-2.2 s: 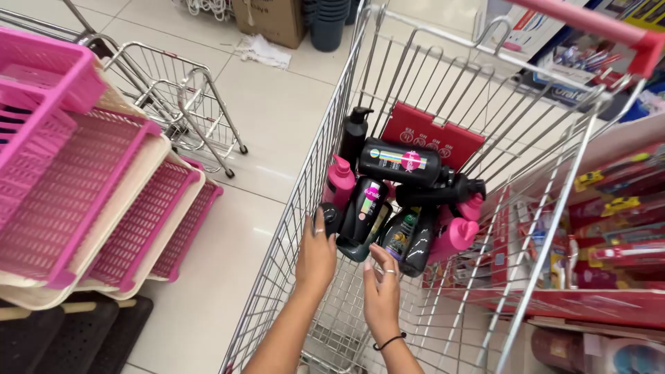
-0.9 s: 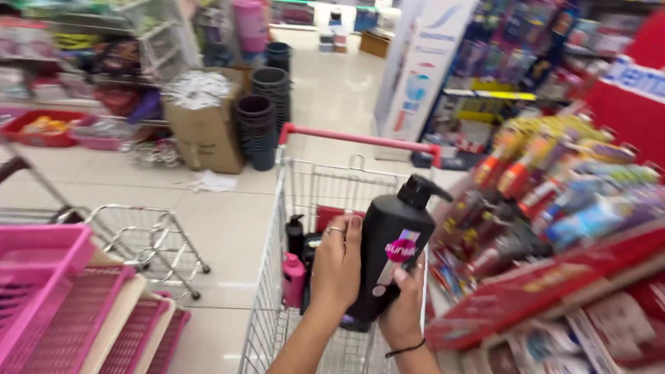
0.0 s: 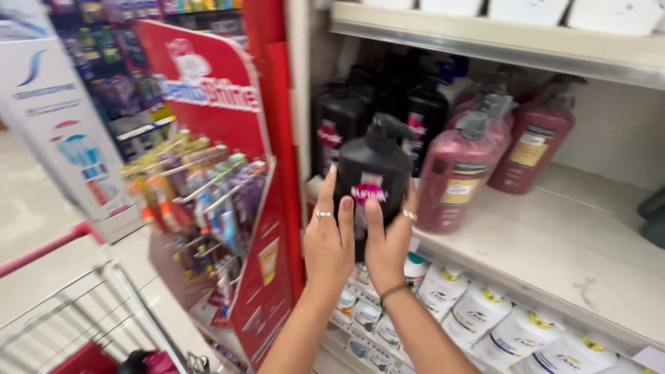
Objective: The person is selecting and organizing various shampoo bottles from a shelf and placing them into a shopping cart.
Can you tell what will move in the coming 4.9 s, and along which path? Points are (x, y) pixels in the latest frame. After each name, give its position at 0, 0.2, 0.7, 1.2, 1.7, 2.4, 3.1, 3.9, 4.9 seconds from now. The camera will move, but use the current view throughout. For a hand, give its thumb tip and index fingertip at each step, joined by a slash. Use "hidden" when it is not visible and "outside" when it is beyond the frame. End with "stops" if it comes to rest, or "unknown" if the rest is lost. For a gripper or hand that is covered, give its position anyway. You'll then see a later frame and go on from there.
black Sunsilk pump bottle: (371, 192) (387, 156) (395, 147) (399, 139) (398, 136) (395, 130) stops
black Sunsilk pump bottle: hidden hidden hidden hidden hidden hidden outside outside (107, 310)
left hand: (347, 199)/(330, 168) (378, 166)/(359, 137) (385, 169)/(372, 137) (385, 166)/(370, 138) (378, 168)/(367, 138) (96, 347)/(80, 332) outside outside (51, 337)/(81, 316)
right hand: (369, 199)/(400, 170) (385, 160)/(423, 137) (384, 155)/(419, 135) (384, 162)/(412, 131) (382, 162)/(402, 128) (182, 324)/(171, 311) outside outside (92, 362)/(166, 289)

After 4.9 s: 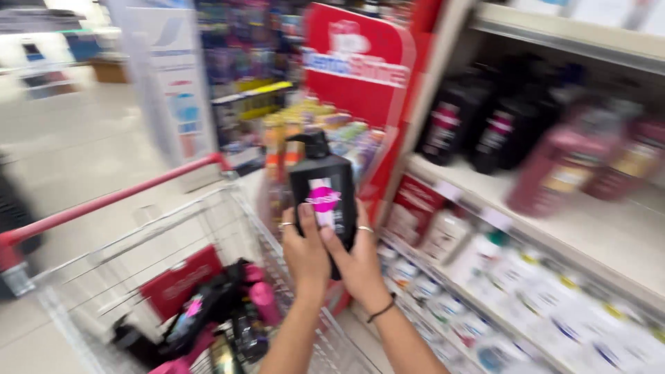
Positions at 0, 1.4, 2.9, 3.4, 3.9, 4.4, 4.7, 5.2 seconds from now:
black Sunsilk pump bottle: (323, 203) (502, 142) (486, 152) stops
black Nyle shampoo pump bottle: (249, 332) (249, 332) (249, 332) (249, 332) (249, 332) (251, 316) (257, 331) (232, 318)
left hand: (305, 207)/(293, 206) (496, 139)/(481, 129) (466, 149)/(454, 133) (316, 195)/(300, 181) (225, 350)/(222, 348) (263, 321)/(245, 332) (261, 339)/(248, 346) (224, 320)/(214, 326)
right hand: (326, 229)/(358, 198) (498, 157)/(529, 141) (477, 169)/(505, 144) (351, 224)/(353, 202) (276, 334)/(271, 325) (273, 330)/(272, 323) (264, 328)/(262, 326) (240, 317)/(236, 313)

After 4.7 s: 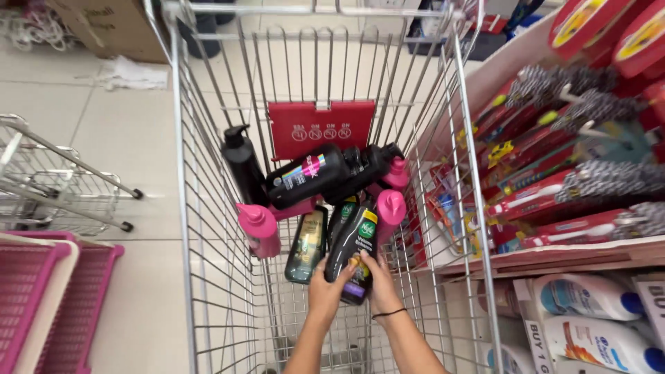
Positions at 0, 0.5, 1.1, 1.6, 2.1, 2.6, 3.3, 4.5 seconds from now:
black Nyle shampoo pump bottle: (353, 249) (341, 235) (487, 300) hidden hidden hidden hidden hidden
left hand: (353, 267)/(333, 256) (331, 232)/(312, 221) (453, 268)/(398, 206) unknown
right hand: (362, 254)/(361, 246) (355, 244)/(351, 227) (515, 324)/(499, 242) unknown

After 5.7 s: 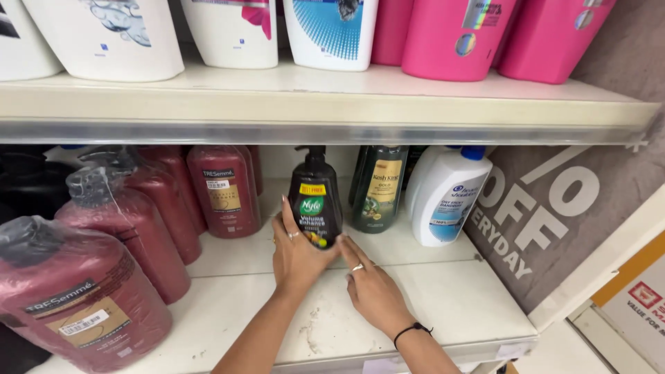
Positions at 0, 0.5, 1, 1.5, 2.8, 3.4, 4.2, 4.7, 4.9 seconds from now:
black Nyle shampoo pump bottle: (315, 206) (308, 188) (296, 177) (290, 182) stops
white Head & Shoulders bottle with blue label: (451, 197) (451, 197) (451, 197) (451, 197) (377, 220) stops
white Head & Shoulders bottle with green label: hidden hidden hidden hidden (441, 181) (438, 178) (445, 189) (453, 198) (454, 203)
left hand: (342, 243)/(279, 197) (332, 217)/(277, 178) (318, 202)/(266, 172) (329, 208)/(272, 195) (388, 239)/(357, 202) (385, 238)/(353, 202) (383, 240)/(357, 209) stops
right hand: (351, 281)/(349, 233) (345, 275)/(336, 247) (334, 282)/(329, 260) (361, 255)/(366, 234) (372, 271)/(408, 224) (403, 198)/(457, 188) (408, 217)/(460, 202) (413, 227)/(465, 212) (412, 233)/(464, 217)

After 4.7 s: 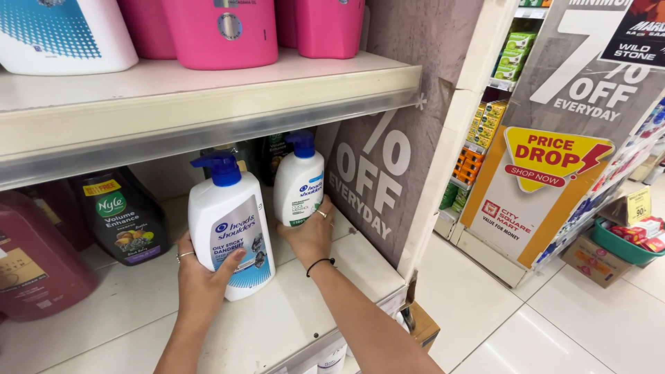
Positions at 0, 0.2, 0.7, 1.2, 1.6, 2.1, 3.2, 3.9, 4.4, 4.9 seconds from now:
white Head & Shoulders bottle with blue label: (232, 231) (231, 232) (215, 226) (205, 216) (203, 215) (200, 218) (201, 210) (214, 220) stops
white Head & Shoulders bottle with green label: (299, 187) (300, 192) (273, 237) (249, 249) (248, 252) (247, 259) (254, 237) (262, 253) (259, 261) (258, 270)
black Nyle shampoo pump bottle: (276, 156) (276, 156) (276, 156) (276, 156) (276, 156) (276, 156) (282, 146) (294, 172) (313, 209) (334, 253)
left hand: (243, 251)/(203, 229) (243, 251)/(204, 228) (231, 243)/(183, 224) (263, 284)/(166, 222) (260, 279)/(165, 222) (260, 285)/(161, 226) (179, 226)/(180, 225) (280, 275)/(186, 234) (275, 290)/(183, 243) (274, 302)/(178, 250)
right hand: (279, 225)/(325, 194) (278, 232)/(325, 200) (252, 284)/(304, 237) (238, 315)/(291, 238) (283, 226)/(293, 215) (275, 207)/(305, 186) (258, 174)/(305, 146) (285, 194)/(323, 169) (283, 247)/(344, 205) (297, 288)/(367, 239)

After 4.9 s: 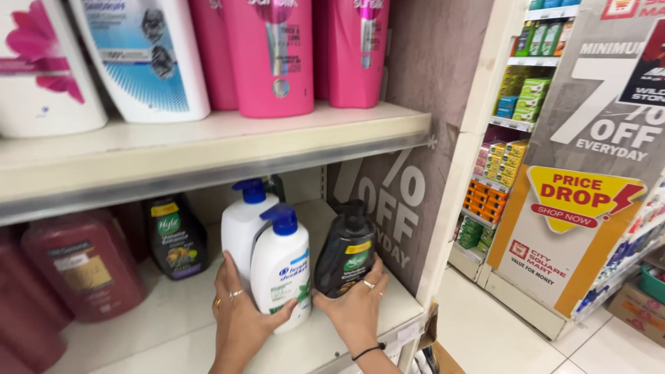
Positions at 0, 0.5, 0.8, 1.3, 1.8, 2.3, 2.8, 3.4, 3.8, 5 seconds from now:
white Head & Shoulders bottle with blue label: (245, 234) (249, 240) (249, 240) (249, 240) (249, 240) (249, 240) (249, 240) (249, 240) (249, 240) (317, 227)
white Head & Shoulders bottle with green label: (282, 275) (289, 269) (289, 269) (289, 269) (289, 269) (289, 269) (289, 269) (289, 269) (289, 269) (354, 249)
black Nyle shampoo pump bottle: (347, 258) (332, 302) (258, 328) (165, 326) (136, 300) (147, 278) (160, 257) (160, 252) (165, 254) (165, 254)
left hand: (294, 304)/(218, 251) (285, 311)/(227, 263) (217, 307)/(208, 284) (164, 350)/(119, 309) (128, 322)/(79, 290) (131, 329)/(88, 286) (141, 300)/(100, 263) (136, 294)/(110, 272) (209, 281)/(188, 259) (318, 259)/(299, 230)
right hand: (314, 294)/(378, 252) (294, 344)/(365, 291) outside/(304, 302) outside/(216, 302) outside/(177, 285) (151, 337)/(183, 268) (157, 311)/(190, 250) (168, 318)/(186, 260) (229, 317)/(220, 290) (321, 291)/(377, 244)

